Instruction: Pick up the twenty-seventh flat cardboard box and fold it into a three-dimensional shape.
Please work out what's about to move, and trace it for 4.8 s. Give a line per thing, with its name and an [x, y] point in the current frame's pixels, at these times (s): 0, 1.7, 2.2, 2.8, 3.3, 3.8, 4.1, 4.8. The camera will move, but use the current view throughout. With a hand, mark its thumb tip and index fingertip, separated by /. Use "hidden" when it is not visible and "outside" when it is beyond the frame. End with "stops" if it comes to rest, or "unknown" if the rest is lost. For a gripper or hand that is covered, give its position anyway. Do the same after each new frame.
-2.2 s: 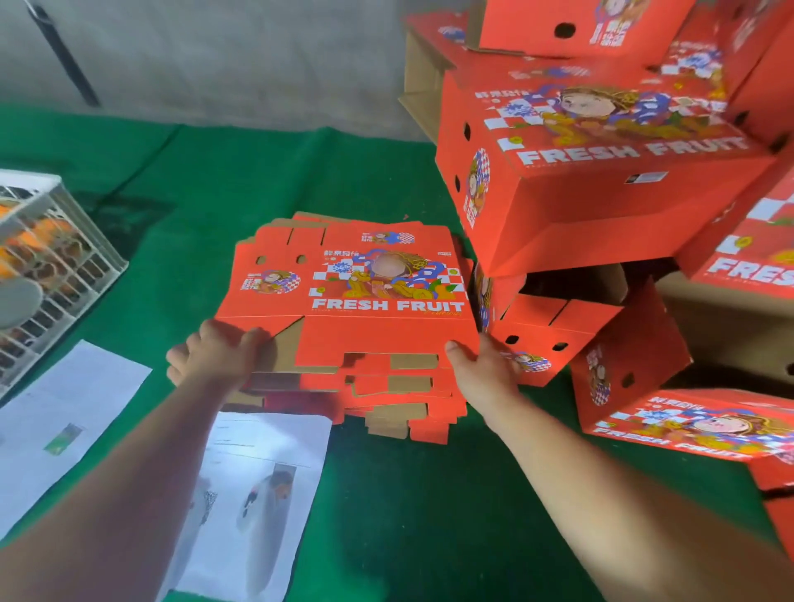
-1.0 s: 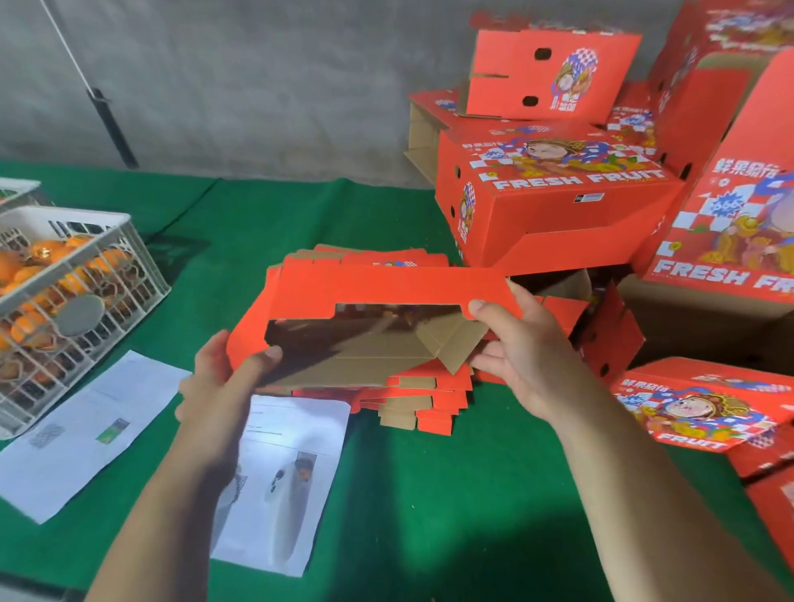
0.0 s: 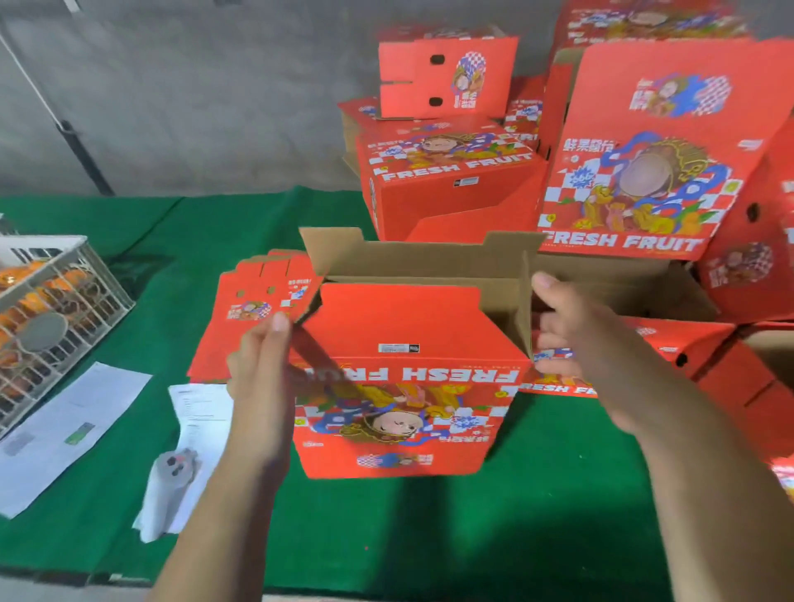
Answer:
red Fresh Fruit cardboard box: [409, 360] [529, 419] [558, 418] [591, 422] [566, 421] [477, 410] [487, 411] [455, 385]
left hand: [266, 315]/[294, 314] [594, 461]/[505, 357] [543, 415]/[535, 357] [514, 288]/[499, 268] [442, 302]/[414, 308] [380, 351]/[346, 333] [395, 363]/[377, 346] [359, 353]/[351, 333]
right hand: [525, 278]/[501, 284] [503, 381]/[488, 290] unknown

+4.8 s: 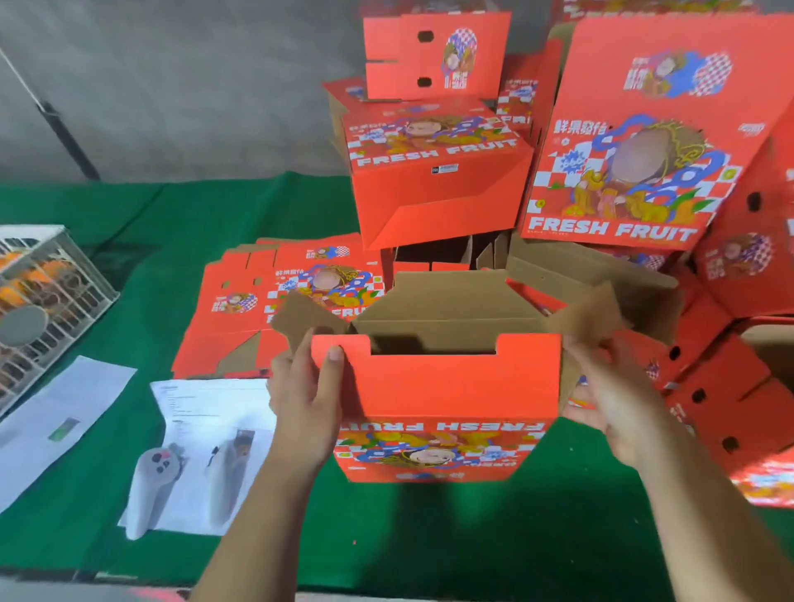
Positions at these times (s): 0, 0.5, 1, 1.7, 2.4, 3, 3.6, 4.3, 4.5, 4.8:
red Fresh Fruit cardboard box: [440, 385] [439, 393] [436, 390] [439, 409] [437, 428] [441, 427] [467, 413] [568, 419] [626, 417] [645, 410]
left hand: [339, 354]/[333, 331] [371, 355]/[370, 323] [409, 320]/[387, 278] [419, 366]/[395, 312] [339, 368]/[331, 325] [358, 435]/[362, 430] [385, 435]/[380, 415] [472, 477]/[466, 448] [541, 481]/[528, 454] [550, 468]/[540, 442]
right hand: [561, 333]/[564, 333] [513, 373]/[527, 316] [500, 377]/[501, 344] [466, 375]/[518, 330] [506, 378]/[503, 376] [519, 440]/[526, 365] [520, 445]/[551, 408] [628, 495]/[641, 472] [649, 485]/[659, 483] [658, 479]/[614, 474]

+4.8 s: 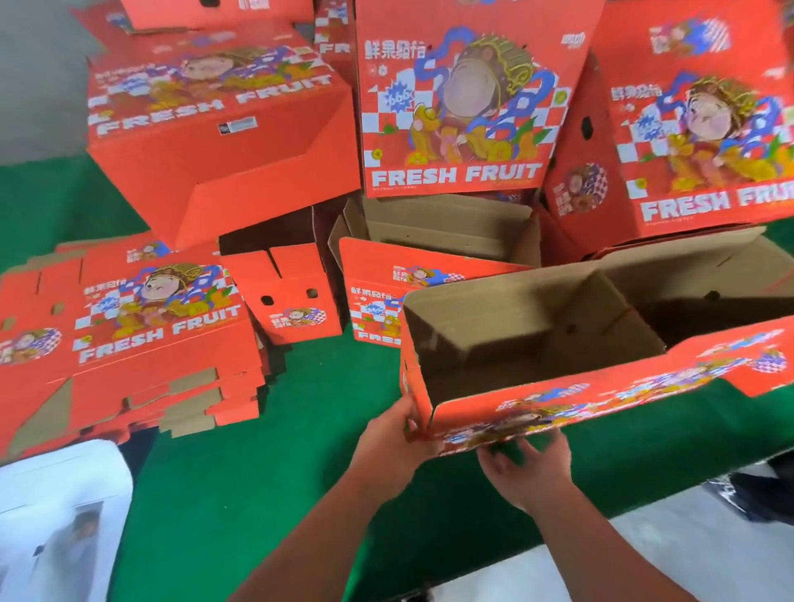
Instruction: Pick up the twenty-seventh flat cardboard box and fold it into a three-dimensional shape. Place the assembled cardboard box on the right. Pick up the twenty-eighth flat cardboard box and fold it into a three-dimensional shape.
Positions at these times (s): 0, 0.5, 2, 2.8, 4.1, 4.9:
red Fresh Fruit cardboard box: [521, 360] [507, 341] [507, 333] [649, 325] [582, 336] [582, 336]
red Fresh Fruit cardboard box: [118, 338] [118, 338] [118, 338] [118, 338] [129, 329] [142, 322]
left hand: [439, 450]/[427, 423] [425, 408]/[417, 386] [430, 403]/[429, 371] [532, 393]/[528, 365] [86, 393]/[81, 387] outside
right hand: [541, 420]/[506, 423] [571, 406]/[546, 397] [570, 375]/[565, 369] [551, 385]/[533, 365] [232, 354]/[236, 338] [203, 308]/[220, 306]

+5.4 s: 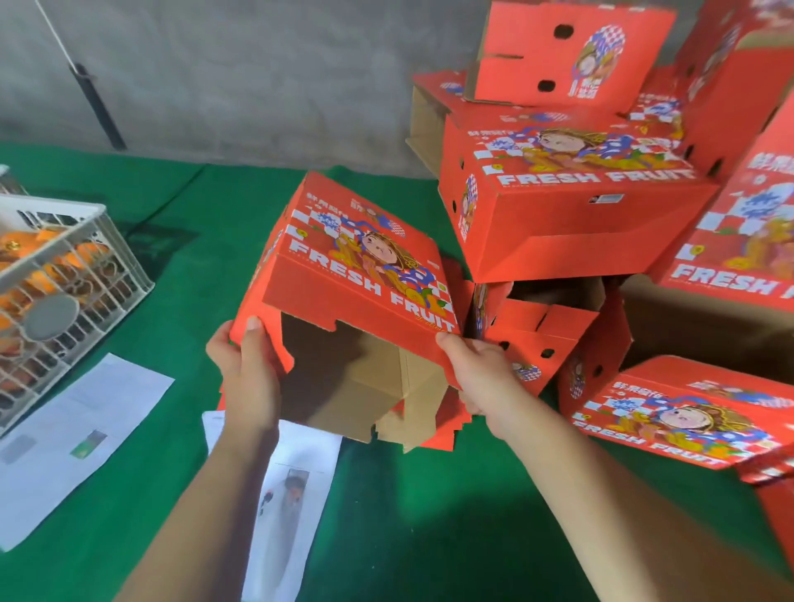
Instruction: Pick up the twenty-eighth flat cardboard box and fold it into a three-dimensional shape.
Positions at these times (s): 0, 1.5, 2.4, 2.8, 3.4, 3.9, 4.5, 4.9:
red Fresh Fruit cardboard box: [347, 310] outside outside outside [613, 571] [631, 569] outside outside
left hand: [250, 324]/[255, 331] outside [580, 541]/[500, 452] [537, 502]/[480, 445] [448, 425]/[461, 426] [454, 443]/[435, 385] [529, 491]/[470, 428] [583, 530]/[547, 438]
right hand: [441, 332]/[438, 352] outside/[765, 569] outside [738, 503]/outside [656, 461]/[729, 428] [636, 447]/[653, 413] [570, 512]/[656, 395] [668, 528]/[661, 409]

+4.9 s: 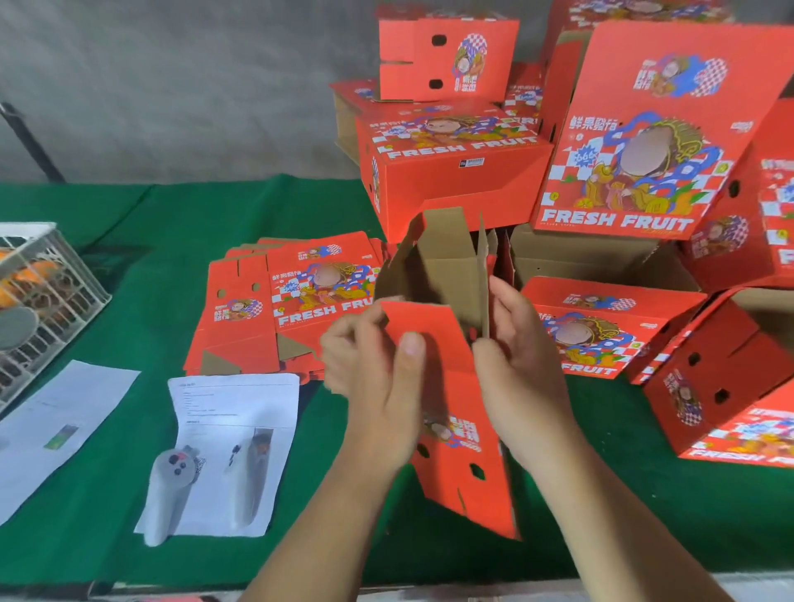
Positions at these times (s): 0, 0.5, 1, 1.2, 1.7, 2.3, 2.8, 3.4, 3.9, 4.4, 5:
red Fresh Fruit cardboard box: [447, 372] [486, 351] [567, 377] [518, 374] [444, 373] [455, 369] [461, 374] [454, 364] [453, 371] [449, 365] [455, 386]
left hand: [404, 330]/[403, 303] [409, 329]/[418, 326] [364, 294]/[365, 295] [343, 282]/[377, 300] [352, 355]/[350, 338] [378, 351]/[340, 314] [382, 345]/[348, 301] [388, 340]/[311, 282] [366, 346]/[377, 319] [429, 305]/[414, 261] [437, 340]/[421, 306]
right hand: [480, 344]/[477, 277] [585, 312]/[576, 280] [753, 322]/[714, 304] [688, 322]/[651, 308] [598, 251]/[586, 249] [569, 317]/[586, 287] [544, 370]/[566, 293] [545, 339]/[556, 285] [560, 365]/[551, 320] [556, 369]/[541, 330] [492, 336]/[522, 305]

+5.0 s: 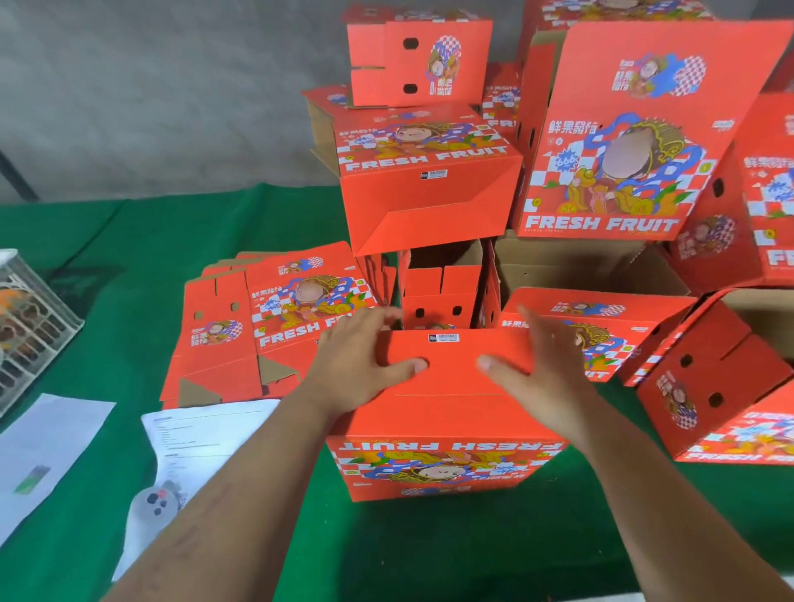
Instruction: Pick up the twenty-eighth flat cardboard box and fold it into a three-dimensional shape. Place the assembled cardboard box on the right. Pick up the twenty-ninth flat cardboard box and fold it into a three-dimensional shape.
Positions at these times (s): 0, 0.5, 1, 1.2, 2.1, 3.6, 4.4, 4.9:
red Fresh Fruit cardboard box: [444, 410] [451, 418] [471, 398] [470, 343] [554, 54] [445, 77] stops
left hand: [423, 363]/[404, 326] [358, 328]/[374, 347] [378, 330]/[373, 307] [367, 371]/[358, 271] [472, 169]/[440, 74] [321, 303]/[319, 291] [192, 353]/[177, 369] [184, 343]/[177, 357]
right hand: [480, 356]/[510, 319] [514, 335]/[522, 342] [577, 310]/[554, 317] [598, 322]/[580, 297] [665, 163]/[707, 88] [356, 310]/[345, 277] [371, 334]/[373, 337] [380, 330]/[364, 316]

